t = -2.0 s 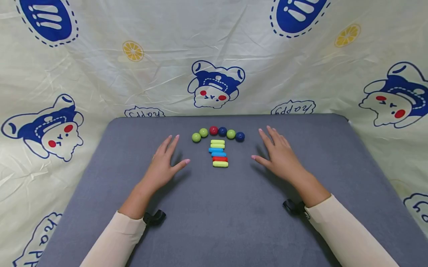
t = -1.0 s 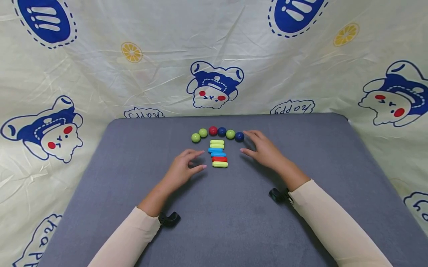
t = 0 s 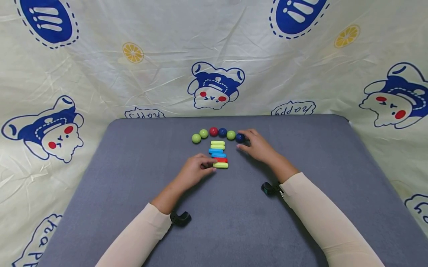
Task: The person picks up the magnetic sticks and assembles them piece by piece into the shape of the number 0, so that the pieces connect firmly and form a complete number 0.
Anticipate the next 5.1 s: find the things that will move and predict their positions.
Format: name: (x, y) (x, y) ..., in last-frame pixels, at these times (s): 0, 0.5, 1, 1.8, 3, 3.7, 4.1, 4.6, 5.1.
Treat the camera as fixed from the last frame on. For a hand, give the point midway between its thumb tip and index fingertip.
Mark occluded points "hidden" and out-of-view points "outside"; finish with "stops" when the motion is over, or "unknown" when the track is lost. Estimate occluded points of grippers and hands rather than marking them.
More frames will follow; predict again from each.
dark blue magnetic ball: (240, 138) (241, 142) (242, 150) (238, 162) (235, 167) stops
left hand: (224, 165) (224, 165) (225, 166) (225, 166) (226, 166) (209, 144) (204, 137) stops
right hand: (245, 138) (248, 141) (248, 149) (244, 161) (241, 165) stops

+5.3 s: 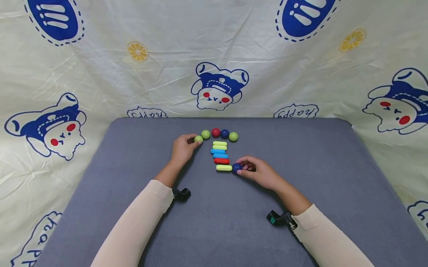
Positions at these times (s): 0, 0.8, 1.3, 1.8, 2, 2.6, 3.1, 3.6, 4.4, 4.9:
green magnetic ball: (199, 139) (200, 149) (201, 155) (202, 160) (203, 162) (207, 167) (209, 168) stops
left hand: (207, 138) (208, 147) (209, 153) (210, 159) (211, 162) (215, 166) (217, 167) (217, 168) (217, 166) (221, 160)

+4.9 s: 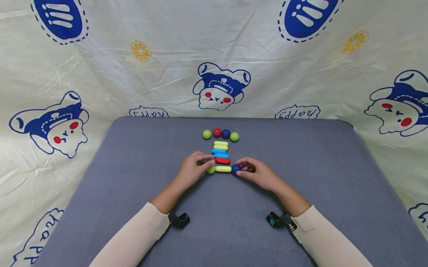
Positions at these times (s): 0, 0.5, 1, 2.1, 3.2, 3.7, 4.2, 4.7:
red magnetic stick: (223, 161) (223, 161) (223, 161) (224, 162) (215, 153) (210, 153) (203, 158) (201, 169)
left hand: (222, 159) (226, 157) (227, 159) (226, 161) (219, 153) (214, 148) (211, 150) (212, 159)

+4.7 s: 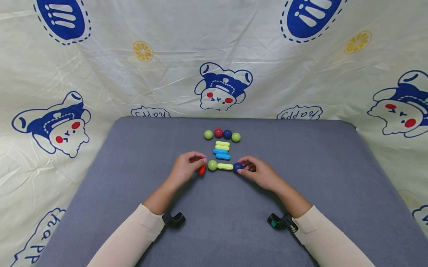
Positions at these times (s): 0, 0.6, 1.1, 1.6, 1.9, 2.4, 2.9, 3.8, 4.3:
red magnetic stick: (203, 169) (207, 178) (209, 178) stops
right hand: (245, 166) (245, 164) (245, 164) (244, 163) (244, 163) (244, 164) (245, 163) (246, 146) (245, 138)

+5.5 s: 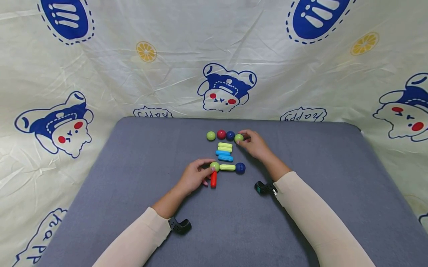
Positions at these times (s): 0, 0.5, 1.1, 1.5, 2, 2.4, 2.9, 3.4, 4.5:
green magnetic ball: (239, 139) (241, 138) (239, 140) (236, 148) (228, 163) (222, 175) (215, 188) (213, 191) (212, 193)
right hand: (245, 137) (248, 136) (245, 139) (242, 147) (234, 163) (228, 173) (221, 187) (219, 190) (219, 191)

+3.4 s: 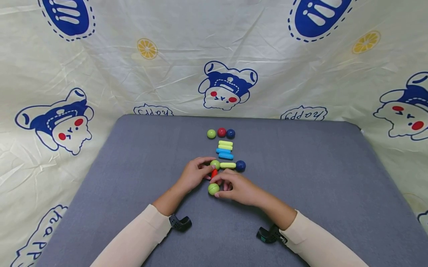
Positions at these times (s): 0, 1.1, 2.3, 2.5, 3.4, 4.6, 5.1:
left hand: (223, 162) (223, 163) (224, 163) (224, 163) (223, 157) (233, 156) (233, 157)
right hand: (220, 188) (220, 188) (235, 168) (241, 161) (243, 164) stops

